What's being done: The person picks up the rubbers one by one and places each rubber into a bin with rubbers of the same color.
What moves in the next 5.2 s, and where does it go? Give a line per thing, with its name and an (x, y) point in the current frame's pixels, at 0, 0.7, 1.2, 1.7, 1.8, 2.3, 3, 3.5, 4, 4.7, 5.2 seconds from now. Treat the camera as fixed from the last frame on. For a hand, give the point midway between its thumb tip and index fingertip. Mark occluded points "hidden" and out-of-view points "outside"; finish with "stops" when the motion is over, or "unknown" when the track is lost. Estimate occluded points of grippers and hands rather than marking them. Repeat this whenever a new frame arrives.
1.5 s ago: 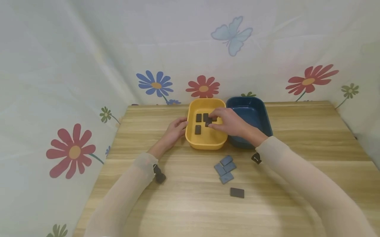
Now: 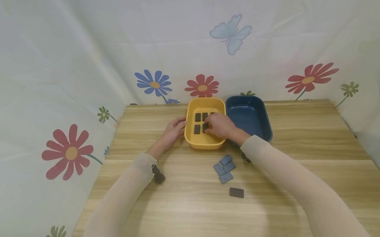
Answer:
black rectangular rubber: (236, 192) (236, 192) (236, 192) (236, 192) (236, 192) (236, 192) (236, 192) (237, 193) (237, 194) (236, 195) (228, 190)
right hand: (201, 127) (201, 129) (202, 129) (201, 129) (201, 127) (206, 136) (228, 185) (231, 194) (232, 193) (230, 193) (224, 188)

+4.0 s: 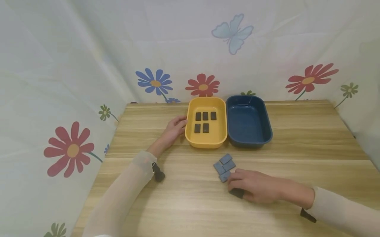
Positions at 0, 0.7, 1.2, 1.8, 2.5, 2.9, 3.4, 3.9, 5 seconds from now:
black rectangular rubber: (237, 193) (236, 193) (228, 188) (220, 156) (217, 126) (215, 123) (214, 123) (214, 126) (214, 127)
right hand: (231, 191) (230, 192) (224, 187) (215, 156) (212, 127) (211, 124) (210, 124) (209, 126) (209, 128)

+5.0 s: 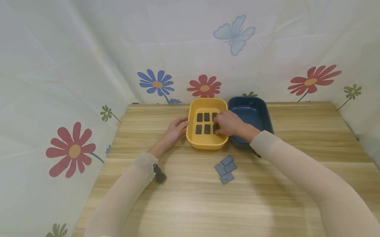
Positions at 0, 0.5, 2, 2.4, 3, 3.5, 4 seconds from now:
left hand: (186, 119) (186, 119) (183, 117) (186, 109) (211, 141) (217, 165) (217, 167)
right hand: (211, 129) (211, 129) (218, 124) (234, 125) (261, 117) (266, 114) (266, 115)

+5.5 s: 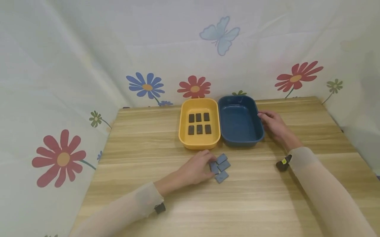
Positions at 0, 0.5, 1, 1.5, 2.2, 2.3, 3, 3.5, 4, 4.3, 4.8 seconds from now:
blue-grey rectangular rubber: (214, 168) (214, 166) (222, 137) (226, 112) (231, 110) (231, 111) (233, 114) (232, 117) stops
left hand: (211, 166) (211, 165) (217, 137) (221, 112) (227, 110) (227, 111) (228, 115) (228, 117) (227, 117) (229, 115) (231, 107)

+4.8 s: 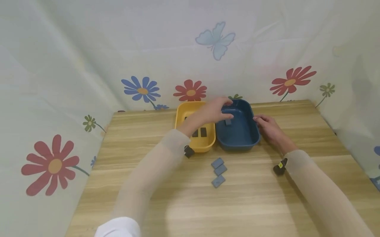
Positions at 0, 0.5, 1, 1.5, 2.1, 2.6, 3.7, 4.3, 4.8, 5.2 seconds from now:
blue-grey rectangular rubber: (217, 163) (217, 163) (217, 163) (217, 163) (217, 163) (217, 163) (214, 165) (214, 166) (231, 140) (239, 125)
left hand: (227, 111) (206, 138) (204, 150) (206, 148) (210, 145) (214, 161) (211, 163) (212, 164) (227, 141) (235, 125)

